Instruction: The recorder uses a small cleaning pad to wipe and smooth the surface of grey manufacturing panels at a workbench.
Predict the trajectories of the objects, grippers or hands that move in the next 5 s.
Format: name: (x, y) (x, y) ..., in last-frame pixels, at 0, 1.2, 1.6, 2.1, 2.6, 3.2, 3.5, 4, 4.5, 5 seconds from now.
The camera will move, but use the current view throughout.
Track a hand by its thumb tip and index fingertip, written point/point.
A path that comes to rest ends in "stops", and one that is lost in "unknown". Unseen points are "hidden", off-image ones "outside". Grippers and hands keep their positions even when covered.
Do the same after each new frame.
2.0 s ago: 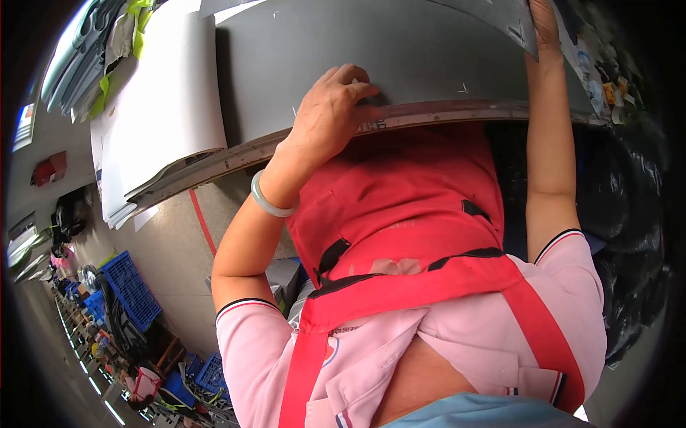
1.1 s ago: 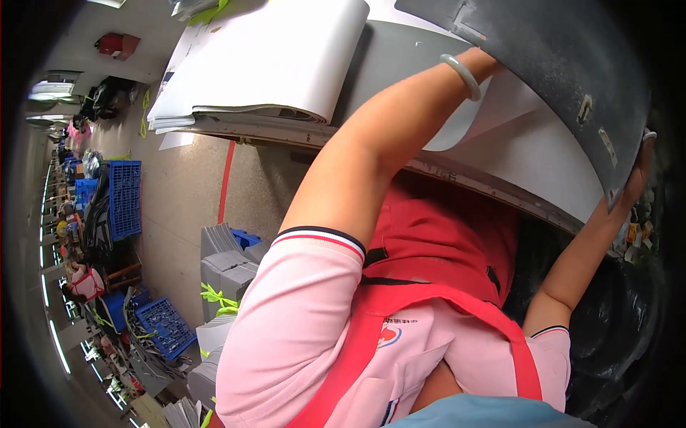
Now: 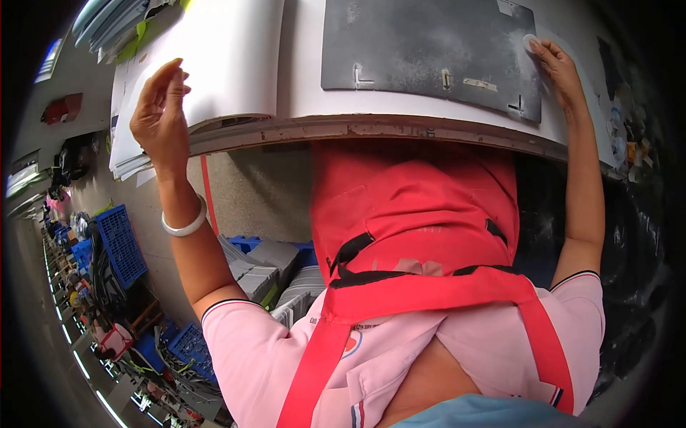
grey template panel with L-shaped slots: (431, 45) (455, 49) (471, 18) outside (447, 16) (423, 49) (422, 53) (420, 59) (423, 66) (423, 69)
small round white pad: (530, 43) hidden (573, 29) (568, 28) (564, 27) (520, 38) (518, 40) hidden hidden hidden
large flexible grey-and-white sheet: (413, 103) (413, 103) (386, 75) (327, 34) (194, 76) (210, 70) stops
left hand: (178, 75)/(178, 60) (435, 121)/(444, 104) (489, 108)/(493, 100) outside (126, 160)/(132, 168) (380, 116)/(380, 102) (421, 110)/(427, 99) (385, 95)/(381, 80) (358, 111)/(351, 99) (358, 111)/(350, 103)
right hand: (532, 43)/(527, 43) (555, 22)/(545, 16) (569, 30)/(545, 19) unknown

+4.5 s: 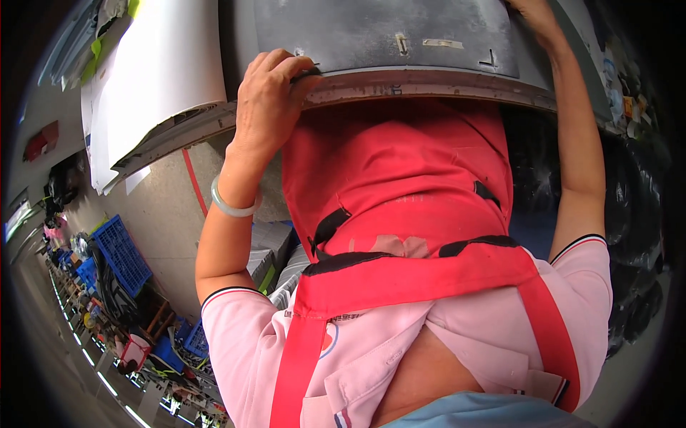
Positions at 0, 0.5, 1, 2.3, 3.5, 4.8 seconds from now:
grey template panel with L-shaped slots: (388, 21) (388, 24) (387, 22) (373, 6) stops
small round white pad: hidden hidden hidden (490, 62) outside hidden
left hand: (315, 77)/(306, 66) (315, 77)/(306, 70) (312, 79)/(304, 73) (425, 25)/(432, 6) (421, 28)/(433, 11) (433, 36)/(443, 6)
right hand: outside outside outside (492, 65)/(493, 60) outside outside

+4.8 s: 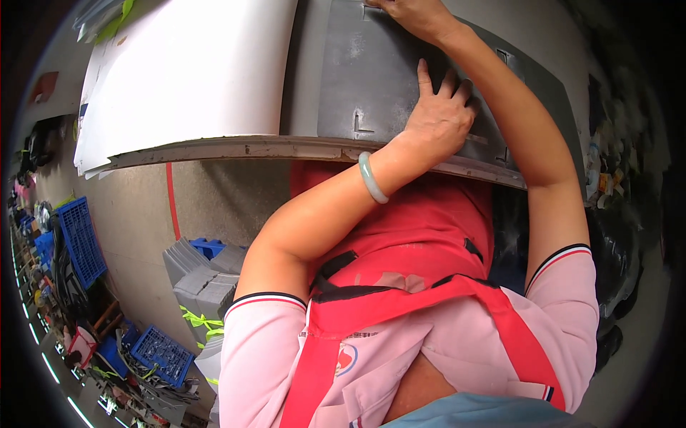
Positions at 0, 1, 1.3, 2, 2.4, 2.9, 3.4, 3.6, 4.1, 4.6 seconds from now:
grey template panel with L-shaped slots: (423, 73) (423, 73) (423, 73) (423, 73) (423, 73) (428, 72) (448, 30) (437, 38) (445, 34) (448, 35)
small round white pad: hidden (373, 16) (370, 109) (363, 118) (487, 66) (526, 80) (531, 70) (524, 64) (519, 57) (521, 58)
left hand: (461, 117)/(478, 93) (464, 114)/(479, 93) (478, 120)/(483, 95) (476, 119)/(482, 95) (478, 113)/(485, 98) (458, 108)/(468, 94) (448, 141)/(451, 130) (444, 148)/(446, 134) (443, 134)/(442, 128) (447, 131)/(438, 123)
right hand: outside (373, 5)/(376, 10) (367, 99)/(373, 99) (362, 122)/(364, 112) (484, 69)/(480, 69) (528, 80)/(522, 79) (534, 67)/(518, 55) (527, 66)/(510, 52) (526, 60)/(506, 51) (526, 61)/(507, 53)

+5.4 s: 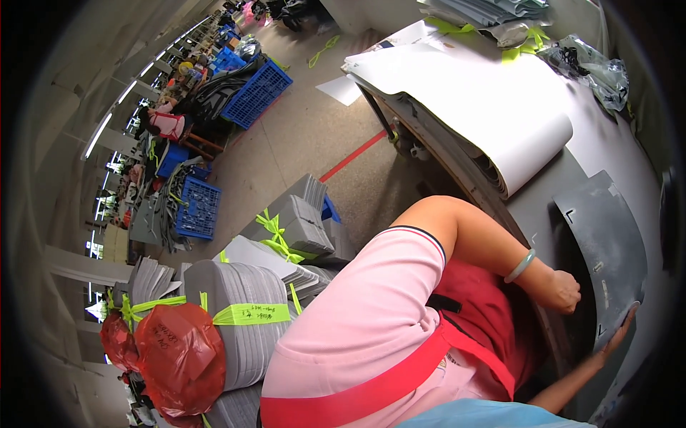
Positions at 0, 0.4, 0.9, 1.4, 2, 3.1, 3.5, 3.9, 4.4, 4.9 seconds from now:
grey template panel with L-shaped slots: (611, 255) (619, 253) (628, 272) (602, 247) (586, 245) (571, 253) (569, 256) (565, 257) (567, 257) (571, 270)
small round white pad: (637, 305) (640, 326) (635, 351) (640, 308) (623, 290) (618, 292) (615, 293) (614, 295) (616, 305) (618, 314)
large flexible grey-and-white sheet: (552, 241) (554, 235) (589, 156) (469, 106) (478, 114) stops
left hand: (558, 308)/(560, 305) (580, 356)/(592, 355) (576, 85)/(584, 82) (398, 84)/(387, 86) (411, 169)/(413, 164) (527, 242)/(531, 235) (523, 242)/(529, 236) (523, 242)/(527, 238) (523, 241)/(527, 237) (577, 293)/(577, 289)
right hand: (634, 311)/(627, 300) (640, 342)/(644, 317) (622, 356)/(632, 351) (642, 321)/(638, 300) (626, 298)/(624, 289) (616, 292)/(614, 297) (615, 292)/(612, 299) (615, 294)/(611, 300) (614, 293)/(610, 301) (610, 317)/(616, 316)

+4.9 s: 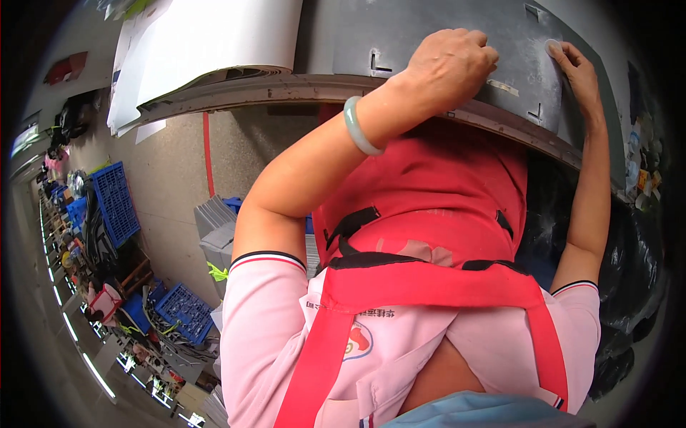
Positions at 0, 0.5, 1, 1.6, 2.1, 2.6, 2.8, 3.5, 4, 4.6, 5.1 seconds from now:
grey template panel with L-shaped slots: (456, 45) (429, 33) stops
small round white pad: (552, 47) (525, 99) (531, 100) (530, 19) outside outside outside outside outside (365, 58) (369, 64)
left hand: (487, 69)/(483, 64) (469, 53)/(478, 34) (464, 54)/(470, 37) (461, 58)/(472, 42) (461, 57)/(473, 42) (462, 57)/(473, 42) (466, 60)/(475, 44) (472, 63)/(478, 45) (474, 60)/(474, 43) (475, 64)/(480, 39) (475, 58)/(480, 35)
right hand: (547, 55)/(552, 50) (524, 101)/(524, 93) (529, 100)/(531, 97) (529, 21)/(529, 20) (514, 1)/(516, 0) outside outside outside outside (362, 60)/(366, 51) (375, 57)/(378, 47)

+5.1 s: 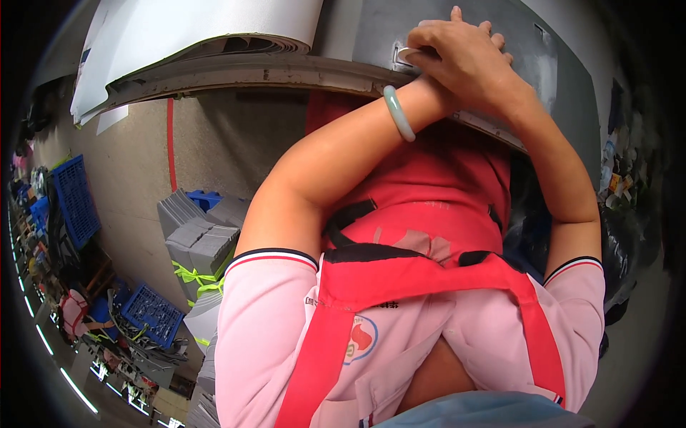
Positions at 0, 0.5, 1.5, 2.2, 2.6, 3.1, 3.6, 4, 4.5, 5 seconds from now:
grey template panel with L-shaped slots: (459, 41) (459, 41) (476, 34) (521, 30) (547, 33) (525, 51) (521, 49) (498, 30) (481, 17) (480, 18)
small round white pad: (407, 56) (563, 66) hidden (615, 105) (591, 113) (587, 111) (584, 105) (567, 79) (554, 53) (549, 51)
large flexible grey-and-white sheet: (339, 30) (339, 30) (339, 30) (486, 73) outside outside outside (180, 0) outside outside
left hand: (500, 74)/(510, 55) (493, 69)/(502, 56) (457, 89)/(466, 84) (577, 140)/(587, 134) (562, 3)/outside unknown
right hand: (417, 51)/(419, 41) (564, 70)/(560, 67) (578, 63)/(563, 48) (607, 108)/(593, 84) (594, 118)/(578, 94) (596, 116)/(588, 103) (586, 100)/(576, 87) (568, 73)/(553, 61) (559, 56)/(550, 49) (554, 50)/(548, 48)

